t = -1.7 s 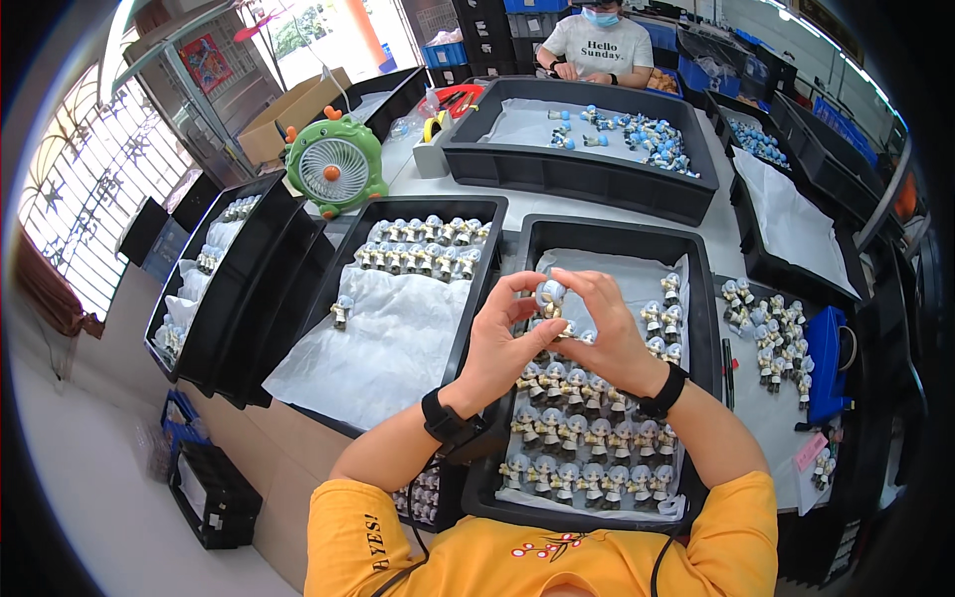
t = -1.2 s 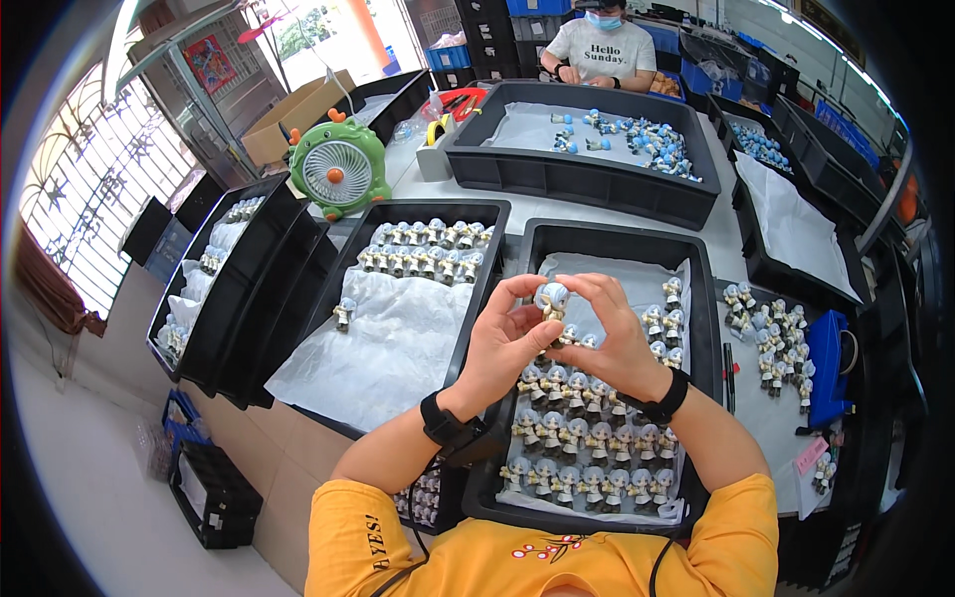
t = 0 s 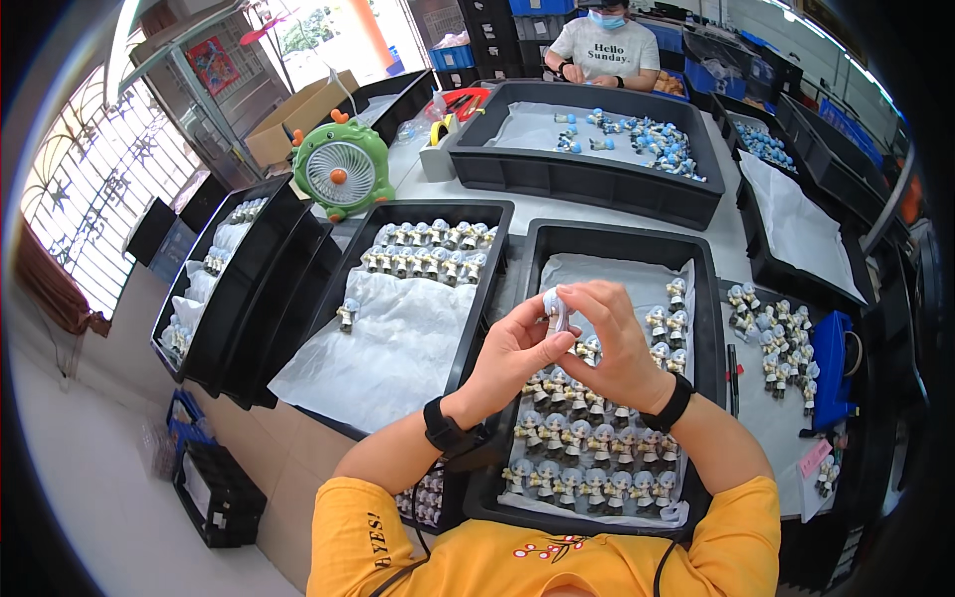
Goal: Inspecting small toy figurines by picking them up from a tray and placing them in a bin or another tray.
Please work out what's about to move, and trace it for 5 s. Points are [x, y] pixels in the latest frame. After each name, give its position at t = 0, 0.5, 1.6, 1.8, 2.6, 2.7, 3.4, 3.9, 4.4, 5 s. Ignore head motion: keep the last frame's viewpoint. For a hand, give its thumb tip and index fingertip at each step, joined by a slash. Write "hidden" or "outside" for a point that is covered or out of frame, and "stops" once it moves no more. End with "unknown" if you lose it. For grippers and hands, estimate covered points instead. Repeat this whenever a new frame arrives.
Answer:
white and gold figurine with pale blue hair: [555, 316] [561, 317] [368, 297] [359, 310] hidden hidden [360, 320] stops
white and gold figurine with pale blue hair: hidden hidden [565, 348] [565, 348] [565, 348] [565, 348] [555, 310] [553, 319] stops
left hand: [562, 327]/[569, 295] [547, 320]/[577, 298] [377, 294]/[364, 283] [363, 309]/[353, 298] [374, 305]/[360, 287] [404, 293]/[391, 273] [537, 297]/[537, 270] [557, 326]/[560, 284] [552, 320]/[560, 290] [542, 318]/[560, 284]
right hand: [564, 349]/[565, 291] [554, 364]/[575, 276] [589, 296]/[599, 246] [593, 292]/[601, 248] [584, 324]/[587, 297] [576, 342]/[579, 309] [563, 336]/[565, 274] [562, 359]/[562, 289] [557, 365]/[558, 291] [555, 369]/[571, 275]

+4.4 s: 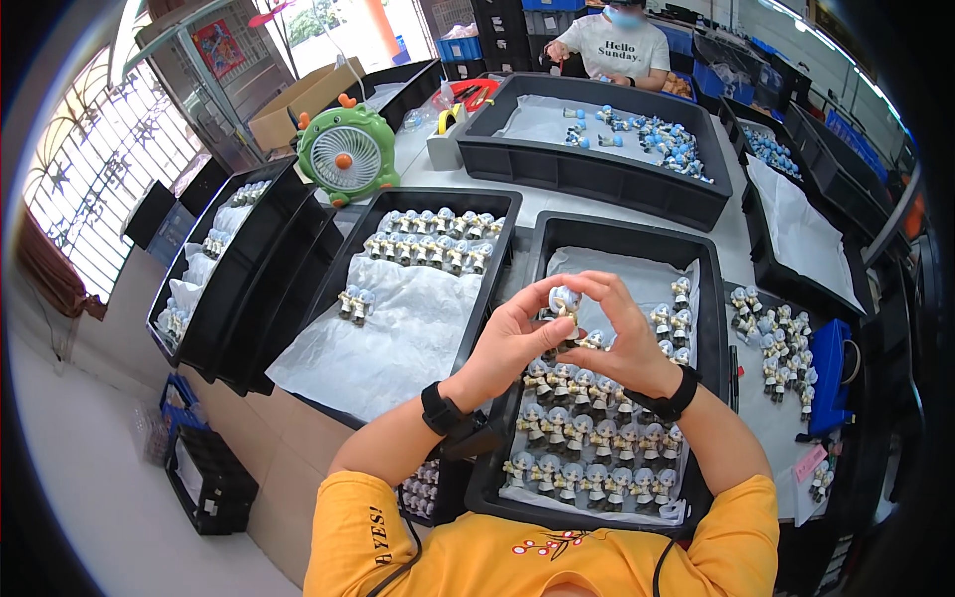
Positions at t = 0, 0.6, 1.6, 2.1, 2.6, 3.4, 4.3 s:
white and gold figurine with pale blue hair: [564, 312] [568, 314] [572, 316] [570, 316] [570, 316] [484, 265] [379, 314]
left hand: [561, 313]/[569, 283] [553, 309]/[570, 277] [564, 316]/[580, 295] [556, 315]/[588, 292] [544, 302]/[585, 292] [485, 272]/[485, 256] [382, 309]/[374, 296]
right hand: [564, 358]/[569, 284] [562, 363]/[583, 268] [568, 353]/[578, 277] [561, 362]/[588, 260] [561, 370]/[573, 278] [582, 330]/[599, 250] [597, 295]/[603, 246]

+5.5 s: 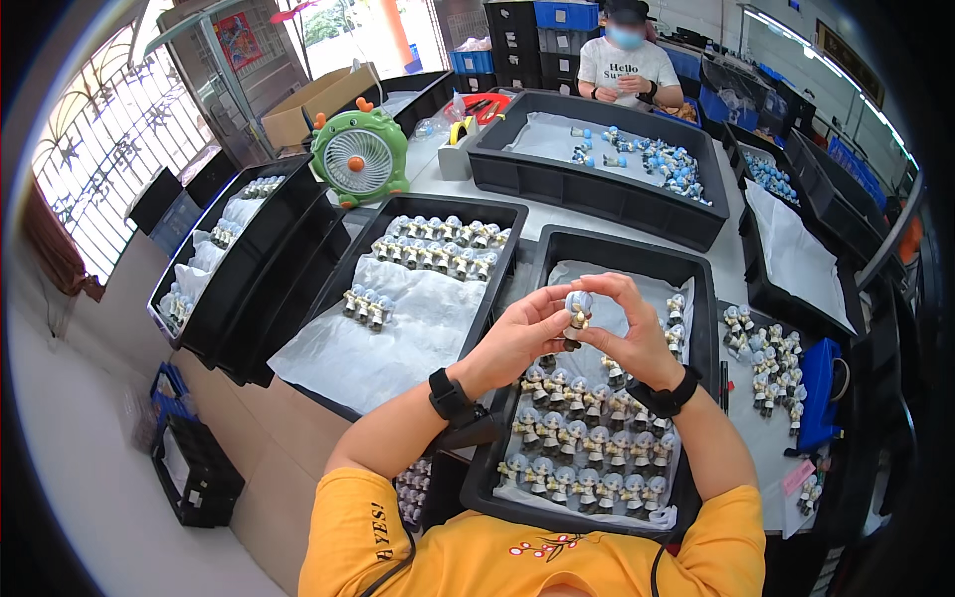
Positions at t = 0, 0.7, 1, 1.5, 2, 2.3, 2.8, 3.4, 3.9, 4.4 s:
white and gold figurine with pale blue hair: [576, 316] [568, 316] [560, 320] [567, 324] [568, 321] [569, 319] [571, 319] [570, 317] [566, 316] [390, 312]
left hand: [563, 310]/[577, 291] [564, 324]/[561, 281] [574, 343]/[558, 285] [558, 325]/[560, 292] [554, 317]/[560, 294] [558, 323]/[565, 293] [552, 314]/[574, 290] [547, 305]/[574, 290] [557, 311]/[575, 291] [402, 306]/[391, 291]
right hand: [578, 343]/[585, 281] [564, 359]/[573, 289] [558, 364]/[567, 295] [562, 367]/[576, 295] [561, 363]/[580, 293] [564, 359]/[579, 286] [557, 362]/[577, 283] [561, 366]/[577, 285] [570, 362]/[571, 285] [569, 343]/[571, 282]

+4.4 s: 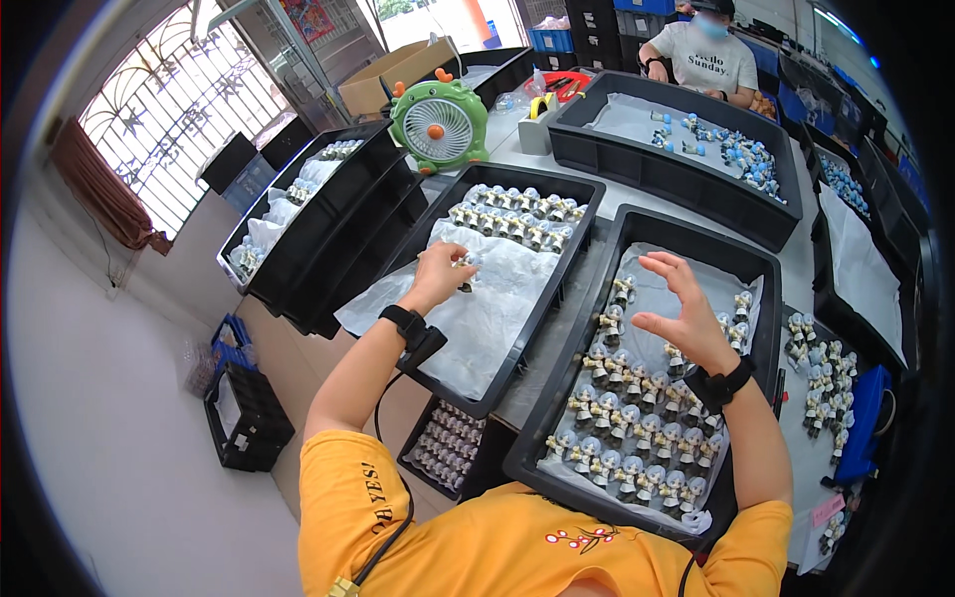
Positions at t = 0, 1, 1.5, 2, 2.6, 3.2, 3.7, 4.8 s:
white and gold figurine with pale blue hair: [675, 355] [672, 343] [663, 340] [650, 292] [641, 290] stops
left hand: [476, 270]/[467, 255] [482, 269]/[476, 248] [641, 299]/[648, 267] [639, 292]/[654, 269] [647, 315]/[646, 259] [644, 308]/[642, 264] [631, 287]/[647, 263] [627, 280]/[657, 276]
right hand: [636, 323]/[645, 261] [669, 355]/[674, 328] [659, 352]/[665, 325] [651, 310]/[662, 270] [634, 326]/[649, 263] stops

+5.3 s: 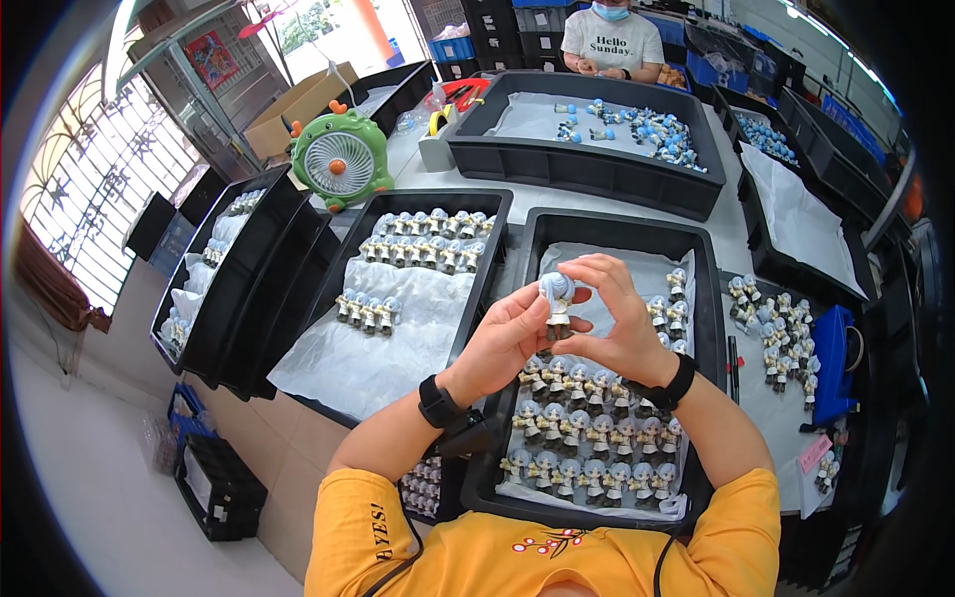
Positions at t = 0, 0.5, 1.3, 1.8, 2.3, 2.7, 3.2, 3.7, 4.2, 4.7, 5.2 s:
white and gold figurine with pale blue hair: [557, 304] [554, 302] [411, 318] stops
white and gold figurine with pale blue hair: [537, 342] [537, 342] [537, 342] [537, 342] [534, 329] [526, 314] [541, 313] [538, 310] [540, 310] [545, 311] [548, 311]
left hand: [537, 293]/[573, 281] [540, 296]/[563, 275] [412, 312]/[404, 300] [474, 296]/[466, 271] [526, 285]/[529, 272] [543, 299]/[554, 274] [560, 332]/[550, 276] [558, 328]/[543, 278] [552, 323]/[540, 276] [542, 313]/[541, 276] [528, 301]/[549, 275]
right hand: [555, 350]/[565, 271] [557, 349]/[566, 268] [580, 302]/[587, 241] [574, 323]/[571, 303] [547, 340]/[547, 308] [552, 320]/[555, 279] [555, 335]/[558, 283] [552, 342]/[552, 279] [551, 342]/[556, 279] [552, 347]/[560, 278] [546, 349]/[562, 277]

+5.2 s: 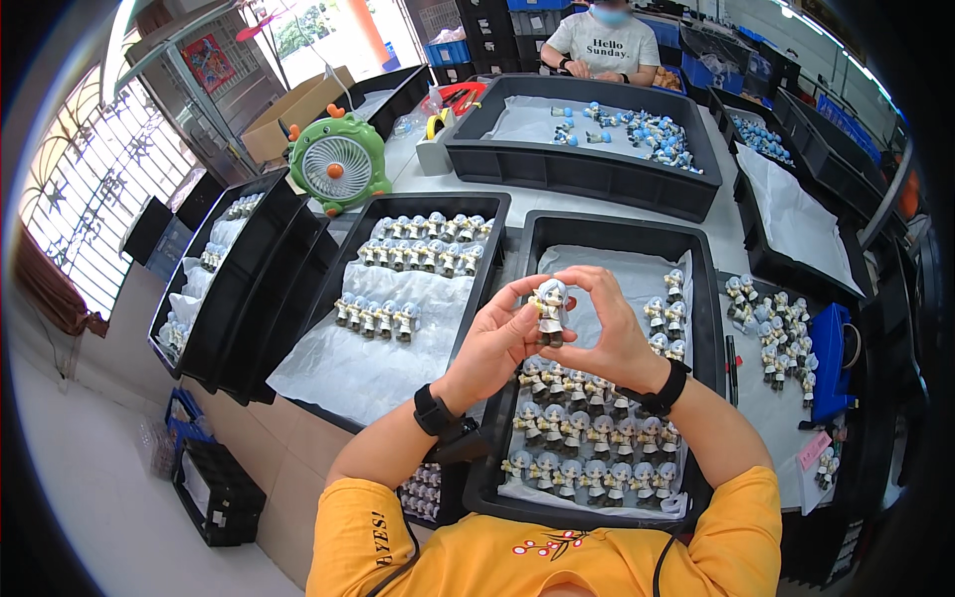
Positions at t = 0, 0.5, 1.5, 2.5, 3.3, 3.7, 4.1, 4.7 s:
white and gold figurine with pale blue hair: [551, 312] [551, 311] [538, 333] stops
left hand: [529, 303]/[549, 277] [513, 294]/[527, 273] [395, 512]/[399, 515] [393, 420]/[400, 423] [380, 407]/[388, 411] [370, 396]/[380, 399] [381, 435]/[390, 438] [397, 501]/[406, 505]
right hand: [546, 350]/[562, 279] [550, 348]/[563, 280] [546, 366]/[549, 295] stops

